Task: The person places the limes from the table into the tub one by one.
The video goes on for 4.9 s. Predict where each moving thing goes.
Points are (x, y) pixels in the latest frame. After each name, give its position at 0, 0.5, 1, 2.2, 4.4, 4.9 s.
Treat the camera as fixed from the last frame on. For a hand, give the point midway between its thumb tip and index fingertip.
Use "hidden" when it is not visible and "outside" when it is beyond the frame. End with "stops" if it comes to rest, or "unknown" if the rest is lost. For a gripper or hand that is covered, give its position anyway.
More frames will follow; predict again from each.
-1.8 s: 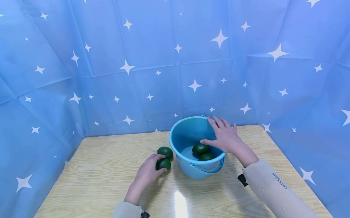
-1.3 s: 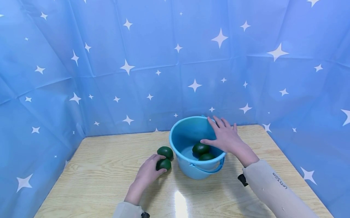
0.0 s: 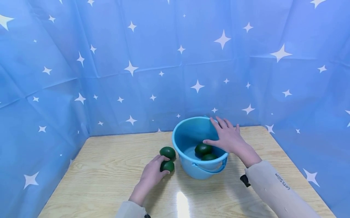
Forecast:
green lime: (167, 167) (167, 167) (165, 164) (164, 159) (163, 153) (163, 152)
left hand: (174, 166) (173, 166) (171, 163) (170, 158) (170, 153) (170, 152)

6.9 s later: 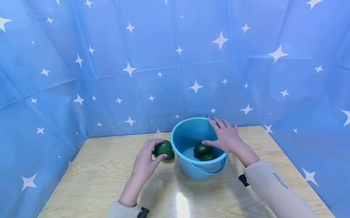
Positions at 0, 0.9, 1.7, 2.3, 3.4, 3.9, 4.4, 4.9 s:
green lime: (162, 148) (159, 146) (157, 142) (158, 141) (172, 138) (178, 139) (180, 139) (181, 139)
left hand: (169, 149) (165, 146) (163, 143) (164, 140) (179, 139) (185, 140) (187, 140) (188, 140)

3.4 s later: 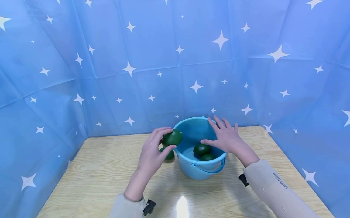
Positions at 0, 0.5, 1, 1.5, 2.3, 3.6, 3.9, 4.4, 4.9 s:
green lime: (172, 138) (178, 139) (180, 139) (181, 139) (188, 146) hidden hidden hidden hidden
left hand: (179, 139) (185, 139) (187, 139) (188, 140) (188, 139) (175, 141) (174, 143) (173, 144) (173, 146)

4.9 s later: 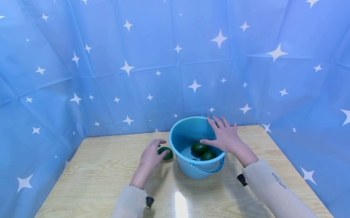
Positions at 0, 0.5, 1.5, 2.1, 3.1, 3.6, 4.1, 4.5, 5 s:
green lime: (165, 153) (166, 153) (166, 154) (165, 154) (163, 150) (161, 148) (160, 146) (157, 144) (155, 142)
left hand: (171, 146) (172, 151) (172, 152) (172, 153) (170, 149) (168, 146) (167, 144) (164, 143) (162, 140)

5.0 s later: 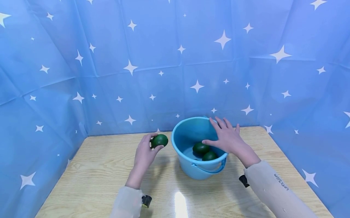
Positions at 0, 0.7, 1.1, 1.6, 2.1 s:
green lime: (159, 141) (159, 136) (161, 134) (167, 133) (172, 133)
left hand: (165, 140) (164, 135) (166, 134) (171, 132) (177, 133)

